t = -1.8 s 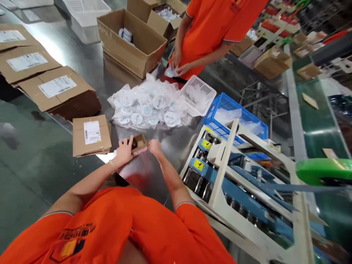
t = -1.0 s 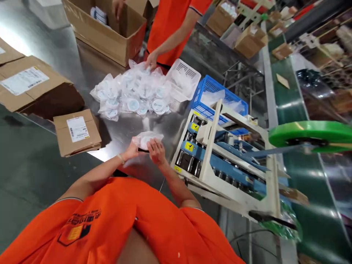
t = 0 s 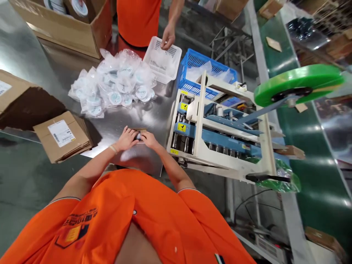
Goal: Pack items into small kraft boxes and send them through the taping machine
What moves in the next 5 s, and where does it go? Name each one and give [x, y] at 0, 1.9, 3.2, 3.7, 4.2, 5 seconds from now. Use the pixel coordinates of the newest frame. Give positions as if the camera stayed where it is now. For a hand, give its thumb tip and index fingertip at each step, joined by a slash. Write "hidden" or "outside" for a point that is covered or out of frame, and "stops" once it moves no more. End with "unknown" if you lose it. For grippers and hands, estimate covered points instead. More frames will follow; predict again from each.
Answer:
small kraft box: [138, 136] hidden hidden hidden [293, 164] [293, 164]
small kraft box: [61, 135] [61, 135] [61, 135] [61, 135] [91, 142] [134, 152]
bunch of bagged round items: [127, 81] [127, 81] hidden [129, 113] stops
left hand: [138, 141]/[138, 136] [131, 67]/[124, 60] unknown
right hand: [140, 139]/[138, 140] [164, 109]/[163, 108] unknown

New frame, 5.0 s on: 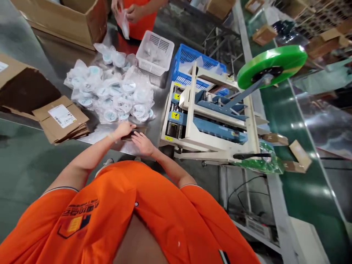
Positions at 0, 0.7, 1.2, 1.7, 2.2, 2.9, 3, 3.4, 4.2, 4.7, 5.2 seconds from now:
small kraft box: [130, 134] [135, 131] [132, 126] [138, 132] [137, 131] [141, 132] [140, 132] [137, 132] [154, 129] [178, 100] hidden
bagged round white item: [140, 112] [140, 112] [140, 112] [142, 110] [138, 122] [141, 134] [141, 134] [135, 133] hidden hidden hidden
left hand: [135, 125]/[131, 130] [133, 136]/[133, 137] [135, 128]/[122, 120] [134, 141]/[132, 126] [139, 139]/[131, 124] [140, 139]/[140, 134] [140, 139]/[141, 133] [132, 133]/[129, 127] [150, 138]/[144, 125] [169, 111]/[162, 102] [181, 117]/[180, 100]
right hand: [136, 142]/[130, 140] [133, 131]/[133, 136] [132, 135]/[135, 123] [139, 113]/[139, 110] [141, 127]/[136, 126] [149, 127]/[146, 126] unknown

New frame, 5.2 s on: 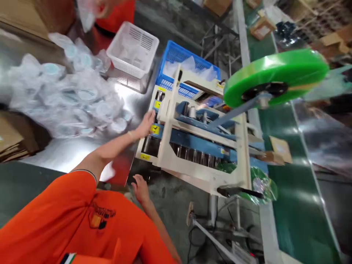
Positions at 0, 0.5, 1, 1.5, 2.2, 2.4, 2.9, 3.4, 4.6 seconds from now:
small kraft box: [11, 133] [11, 133] [48, 130] [91, 149] [101, 145] [99, 147] [95, 143] [105, 149] [104, 146]
left hand: [157, 131]/[156, 111] outside outside [71, 144]/[68, 152] [85, 153]/[86, 150] [91, 159]/[92, 157] [92, 148]/[76, 138] [95, 161]/[91, 144] [102, 157]/[103, 154]
right hand: [133, 183]/[131, 177] [44, 142]/[44, 141] [55, 138]/[57, 140] [96, 156]/[90, 150] [83, 161]/[88, 162] [82, 159]/[90, 160] [91, 161]/[91, 145] [97, 130]/[95, 133] [101, 147]/[100, 148]

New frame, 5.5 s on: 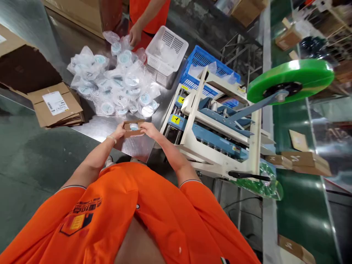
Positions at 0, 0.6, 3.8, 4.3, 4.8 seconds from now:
small kraft box: [133, 129] [152, 127] hidden [281, 161] [281, 161]
small kraft box: [54, 104] [54, 104] [132, 133] [127, 126] [130, 130]
left hand: [134, 129]/[131, 126] [152, 132]/[145, 121] [133, 130]/[129, 125] [126, 129]/[119, 119] [126, 137]/[127, 123]
right hand: [140, 130]/[137, 127] [148, 141]/[153, 132] [130, 129]/[131, 125] [130, 129]/[134, 123] unknown

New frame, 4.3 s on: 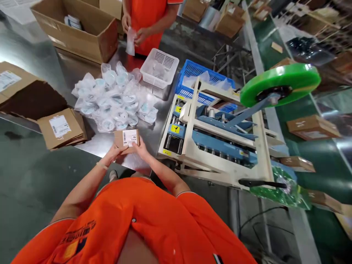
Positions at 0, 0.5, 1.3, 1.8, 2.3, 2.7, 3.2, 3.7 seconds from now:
small kraft box: [127, 139] [131, 142] [133, 143] [135, 143] [135, 142] [136, 142] [166, 117] hidden
bagged round white item: [148, 114] hidden hidden [136, 141] [135, 140] hidden hidden hidden
left hand: [126, 143]/[119, 133] [127, 150]/[127, 137] [136, 148]/[135, 145] [135, 148]/[137, 144] [133, 143]/[132, 137] [137, 150]/[131, 136] [165, 124]/[160, 113] [161, 125]/[162, 114]

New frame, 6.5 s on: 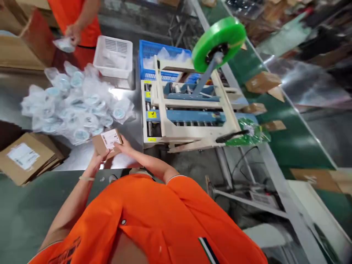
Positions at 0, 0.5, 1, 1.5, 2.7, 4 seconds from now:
small kraft box: [108, 142] [117, 142] [118, 142] [115, 143] [115, 142] [144, 104]
bagged round white item: [119, 114] [121, 116] [118, 132] hidden [118, 140] hidden
left hand: [110, 148]/[96, 142] [115, 151]/[110, 138] [123, 146]/[111, 134] [121, 147]/[119, 145] [114, 143]/[113, 137] [142, 112]/[139, 100]
right hand: [112, 144]/[112, 136] [117, 116]/[115, 110] [124, 136]/[118, 137] [112, 141]/[114, 142] [124, 144]/[117, 130] [146, 165]/[143, 158]

